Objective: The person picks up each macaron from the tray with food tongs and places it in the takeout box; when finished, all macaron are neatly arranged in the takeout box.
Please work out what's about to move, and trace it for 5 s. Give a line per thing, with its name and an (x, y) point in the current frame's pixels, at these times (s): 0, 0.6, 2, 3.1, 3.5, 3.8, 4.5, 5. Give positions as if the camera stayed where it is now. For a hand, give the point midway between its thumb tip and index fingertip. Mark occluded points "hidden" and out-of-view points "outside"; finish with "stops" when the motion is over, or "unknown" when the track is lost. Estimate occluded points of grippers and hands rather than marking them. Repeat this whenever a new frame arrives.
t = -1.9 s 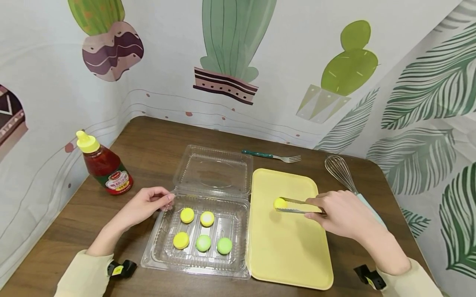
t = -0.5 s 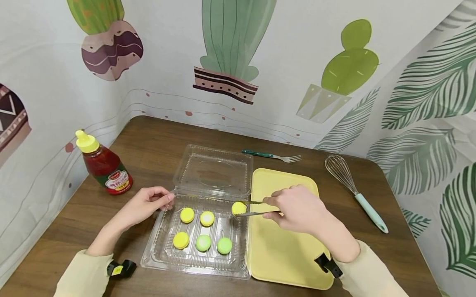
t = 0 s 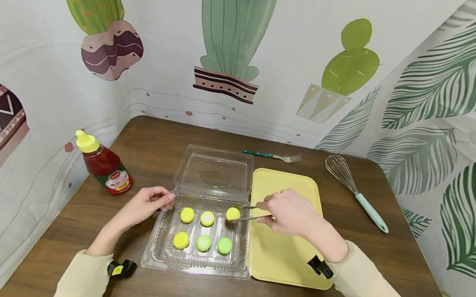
metal food tongs: (257, 213) (251, 216) (246, 218) (248, 217) (250, 215) (253, 213) (272, 209) (290, 201)
right hand: (263, 219) (255, 222) (251, 224) (251, 221) (252, 219) (254, 218) (268, 210) (286, 204)

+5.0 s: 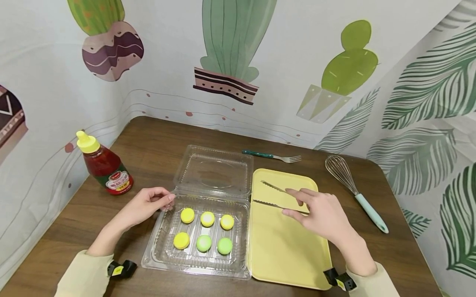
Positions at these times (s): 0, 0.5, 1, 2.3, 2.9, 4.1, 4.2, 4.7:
metal food tongs: (290, 201) (309, 198) (322, 201) (345, 216) (349, 221) (351, 225) (351, 225) (356, 229)
right hand: (286, 204) (306, 201) (321, 202) (345, 216) (349, 222) (349, 225) (349, 225) (351, 217)

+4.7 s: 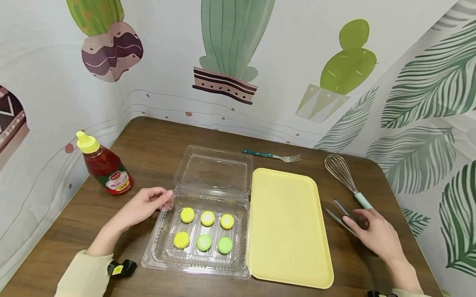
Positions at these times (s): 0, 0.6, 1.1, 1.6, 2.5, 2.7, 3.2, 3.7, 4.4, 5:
clear plastic hinged takeout box: (204, 214) (204, 214) (204, 214) (204, 214) (204, 214) (204, 214) (205, 212) (206, 208) (209, 198) (211, 193)
left hand: (171, 200) (169, 192) (170, 182) (170, 169) (181, 167) (181, 167) (181, 165) (180, 160) (178, 153) (177, 150)
right hand: (350, 216) (329, 203) (303, 190) (276, 180) (252, 174) (251, 175) (253, 173) (254, 168) (257, 161) (261, 159)

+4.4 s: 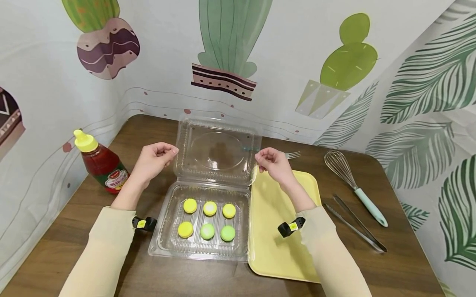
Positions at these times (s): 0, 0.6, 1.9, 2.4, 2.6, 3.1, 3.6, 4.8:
clear plastic hinged takeout box: (209, 196) (211, 191) (209, 199) (208, 204) stops
left hand: (177, 151) (176, 148) (167, 168) (165, 187) (166, 194) (166, 203) (167, 204) (166, 216)
right hand: (257, 158) (261, 157) (264, 177) (261, 197) (258, 204) (255, 212) (255, 213) (251, 227)

